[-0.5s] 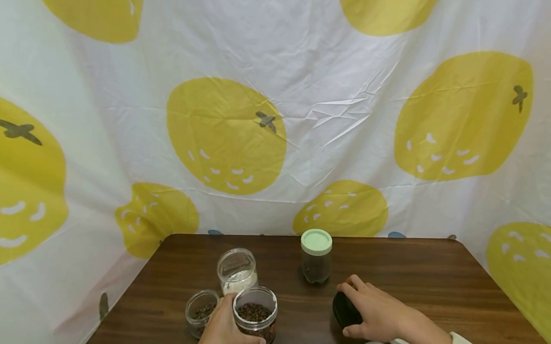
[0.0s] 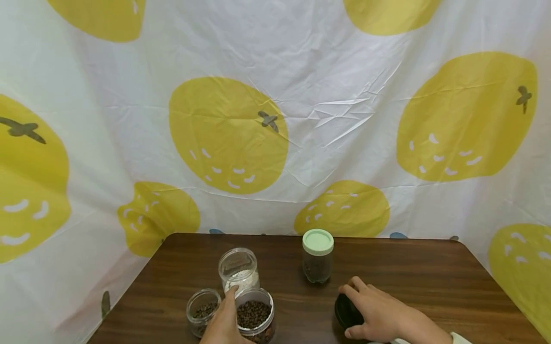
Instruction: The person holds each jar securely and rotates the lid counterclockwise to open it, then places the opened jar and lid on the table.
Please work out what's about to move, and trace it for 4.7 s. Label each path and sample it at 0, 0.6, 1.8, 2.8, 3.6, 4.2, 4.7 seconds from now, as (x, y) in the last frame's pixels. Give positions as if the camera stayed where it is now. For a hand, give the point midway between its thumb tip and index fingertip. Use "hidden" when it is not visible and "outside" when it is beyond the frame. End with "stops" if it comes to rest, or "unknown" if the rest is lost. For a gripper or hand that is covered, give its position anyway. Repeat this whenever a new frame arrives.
black lid: (351, 312) (352, 313) (354, 316) (363, 319) stops
left hand: (247, 299) (256, 299) (312, 287) (305, 247) (310, 244) (314, 248) (315, 251)
right hand: (330, 301) (332, 303) (335, 308) (339, 284) (344, 286) stops

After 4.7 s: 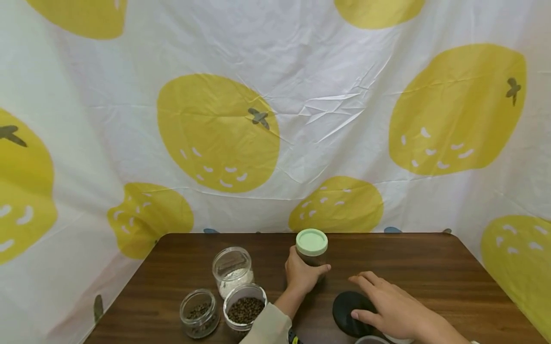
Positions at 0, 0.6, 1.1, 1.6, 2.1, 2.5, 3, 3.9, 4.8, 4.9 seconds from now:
tall ribbed clear jar: (313, 262) (317, 270) (323, 276) (326, 288) (324, 301) (324, 311) (319, 314) (319, 318) (314, 321) (314, 322)
light green lid: (312, 241) (316, 248) (322, 252) (326, 263) (324, 272) (325, 281) (321, 284) (320, 289) (317, 292) (317, 295)
left hand: (310, 248) (313, 254) (319, 259) (324, 270) (325, 280) (326, 288) (320, 291) (322, 298) stops
right hand: (338, 285) (338, 279) (340, 269) (341, 264) (340, 264) (334, 265) (324, 256) (300, 276) (295, 285) (295, 288)

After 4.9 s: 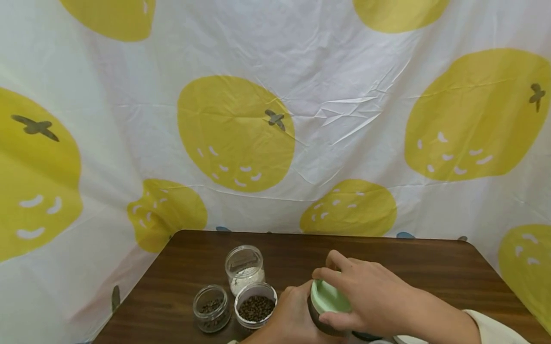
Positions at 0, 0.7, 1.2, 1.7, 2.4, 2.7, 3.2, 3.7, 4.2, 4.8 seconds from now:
right hand: (309, 287) (311, 289) (314, 292) (322, 255) (310, 279) (310, 281) (309, 284) (308, 291) (307, 293) (310, 280)

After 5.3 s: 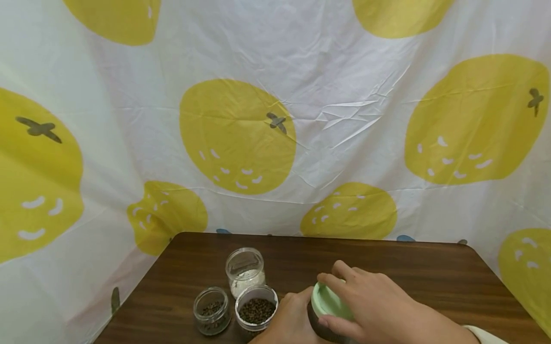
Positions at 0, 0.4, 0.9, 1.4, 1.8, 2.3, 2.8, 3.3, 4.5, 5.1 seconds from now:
right hand: (310, 289) (310, 292) (313, 296) (318, 296) (312, 269) (310, 285) (310, 287) (310, 292) (320, 263) (310, 285)

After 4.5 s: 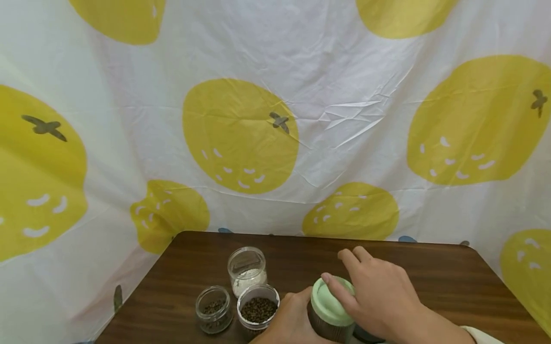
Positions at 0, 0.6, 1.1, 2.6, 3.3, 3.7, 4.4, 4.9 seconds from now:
right hand: (322, 262) (313, 285) (312, 288) (315, 269) (312, 290) (318, 304) (315, 314) (313, 304)

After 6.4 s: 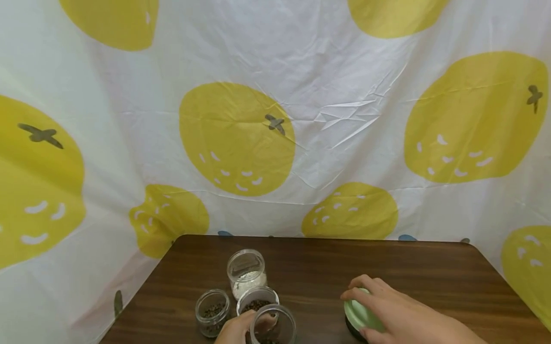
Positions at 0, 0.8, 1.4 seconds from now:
clear jar of coffee beans: (257, 306) (261, 303) (265, 296)
tall ribbed clear jar: (273, 329) (250, 326) (246, 318)
light green lid: (364, 313) (354, 334) (344, 337)
left hand: (270, 320) (253, 318) (251, 312)
right hand: (338, 305) (331, 328) (326, 331)

